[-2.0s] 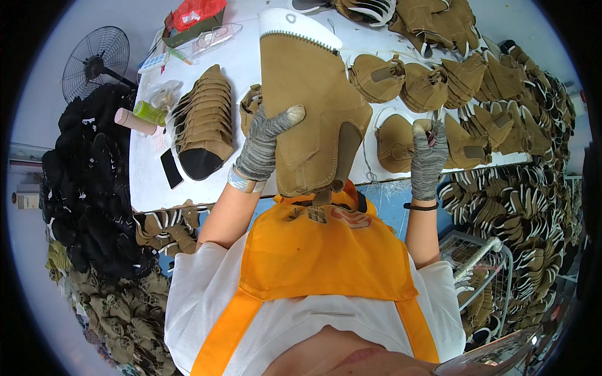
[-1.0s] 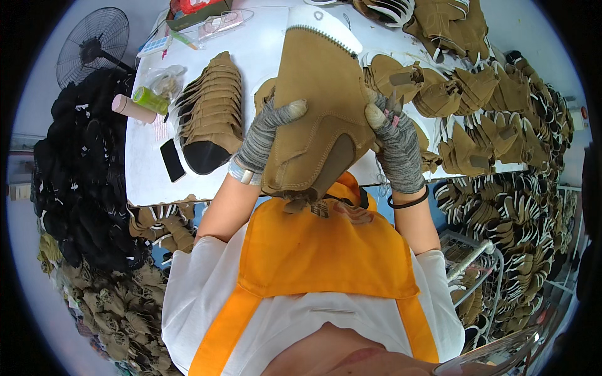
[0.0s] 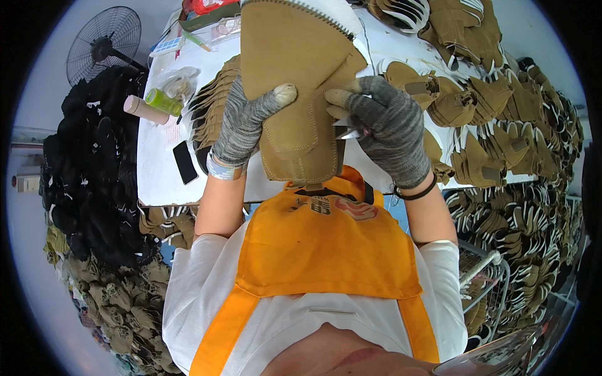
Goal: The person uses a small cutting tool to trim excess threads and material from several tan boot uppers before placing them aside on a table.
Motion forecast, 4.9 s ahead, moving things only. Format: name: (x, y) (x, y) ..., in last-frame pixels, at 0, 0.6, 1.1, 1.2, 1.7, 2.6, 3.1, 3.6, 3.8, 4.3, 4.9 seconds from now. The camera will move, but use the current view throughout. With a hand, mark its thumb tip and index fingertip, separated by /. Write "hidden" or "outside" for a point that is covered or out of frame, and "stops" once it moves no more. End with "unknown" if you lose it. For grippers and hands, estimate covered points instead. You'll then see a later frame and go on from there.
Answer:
tan boot upper with white edge: (299, 85) (314, 84) (303, 85) (302, 87) (305, 96) (300, 104) (301, 105) (301, 105) (304, 104) (304, 92) (312, 94)
small thread snips: (350, 129) (377, 90) (399, 98) (398, 95) (376, 103) (364, 99) (359, 100) (371, 100) (371, 137) (381, 116) (388, 102)
left hand: (290, 92)/(289, 66) (311, 90)/(301, 60) (269, 81)/(283, 62) (265, 83)/(282, 66) (287, 95)/(292, 71) (280, 97)/(292, 78) unknown
right hand: (353, 115)/(339, 93) (358, 95)/(363, 77) (372, 93)/(373, 82) (373, 90)/(369, 77) (360, 100)/(362, 81) (371, 108)/(368, 96) (367, 106)/(368, 96) (374, 109)/(372, 98) (363, 125)/(357, 105) (372, 108)/(375, 92) (359, 98)/(363, 84)

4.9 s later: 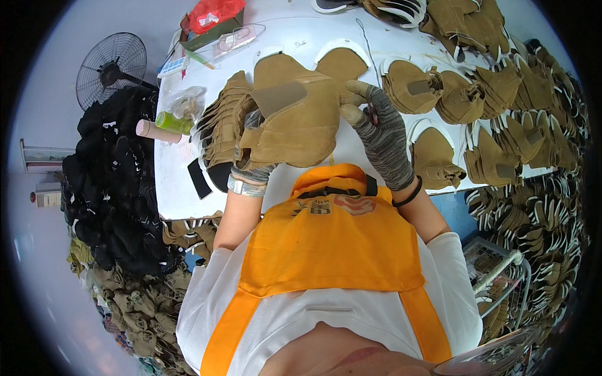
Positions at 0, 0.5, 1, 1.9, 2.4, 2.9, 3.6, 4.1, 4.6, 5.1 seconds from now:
tan boot upper with white edge: (293, 115) (306, 79) (293, 83) (273, 77) (292, 123) (300, 129) (300, 128) (305, 129) (299, 130) (295, 131)
tan boot upper with white edge: hidden hidden hidden hidden hidden hidden (387, 46) (368, 144) (369, 152) (369, 152)
small thread snips: (373, 113) (365, 92) (357, 99) (384, 58) (337, 107) (347, 129) (379, 149) (395, 160) (366, 148) (314, 131)
left hand: (271, 122)/(279, 99) (266, 111)/(272, 94) (252, 109)/(278, 88) (232, 95)/(257, 75) (259, 123)/(265, 117) (271, 138)/(270, 128) (263, 117)/(258, 105) (285, 108)/(290, 113) (263, 126)/(274, 123) (272, 154)/(277, 149)
right hand: (340, 114)/(345, 97) (350, 92)/(356, 101) (344, 97)/(344, 97) (364, 64)/(362, 68) (330, 104)/(337, 114) (336, 136)/(338, 138) (439, 68)/(432, 77) (394, 159)/(390, 157) (358, 131)/(358, 121) (310, 131)/(313, 122)

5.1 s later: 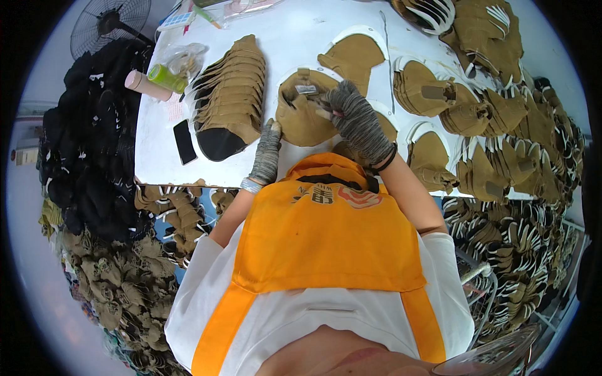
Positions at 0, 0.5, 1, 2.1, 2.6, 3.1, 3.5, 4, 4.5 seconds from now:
tan boot upper with white edge: (307, 106) (341, 96) (385, 96) (411, 150) (448, 166) (447, 147) (445, 167) (442, 181) (433, 159)
tan boot upper with white edge: (431, 162) (431, 162) (431, 162) (438, 167) (461, 182) (460, 168) (467, 168) (498, 220) (505, 229)
small thread snips: (329, 110) (407, 117) hidden hidden (484, 233) hidden hidden hidden hidden
left hand: (272, 126)/(276, 121) (261, 93)/(280, 85) (318, 91)/(351, 91) (374, 156)/(381, 136) (430, 166)/(428, 151) (433, 151)/(443, 148) (426, 144)/(433, 142) (430, 165)/(434, 174) (418, 145)/(414, 144)
right hand: (325, 109)/(330, 100) (381, 114)/(387, 101) (427, 190)/(431, 168) (452, 187)/(457, 183) (479, 224)/(481, 216) (457, 220)/(475, 215) (448, 236)/(465, 231) (493, 263)/(496, 252) (498, 269)/(505, 254)

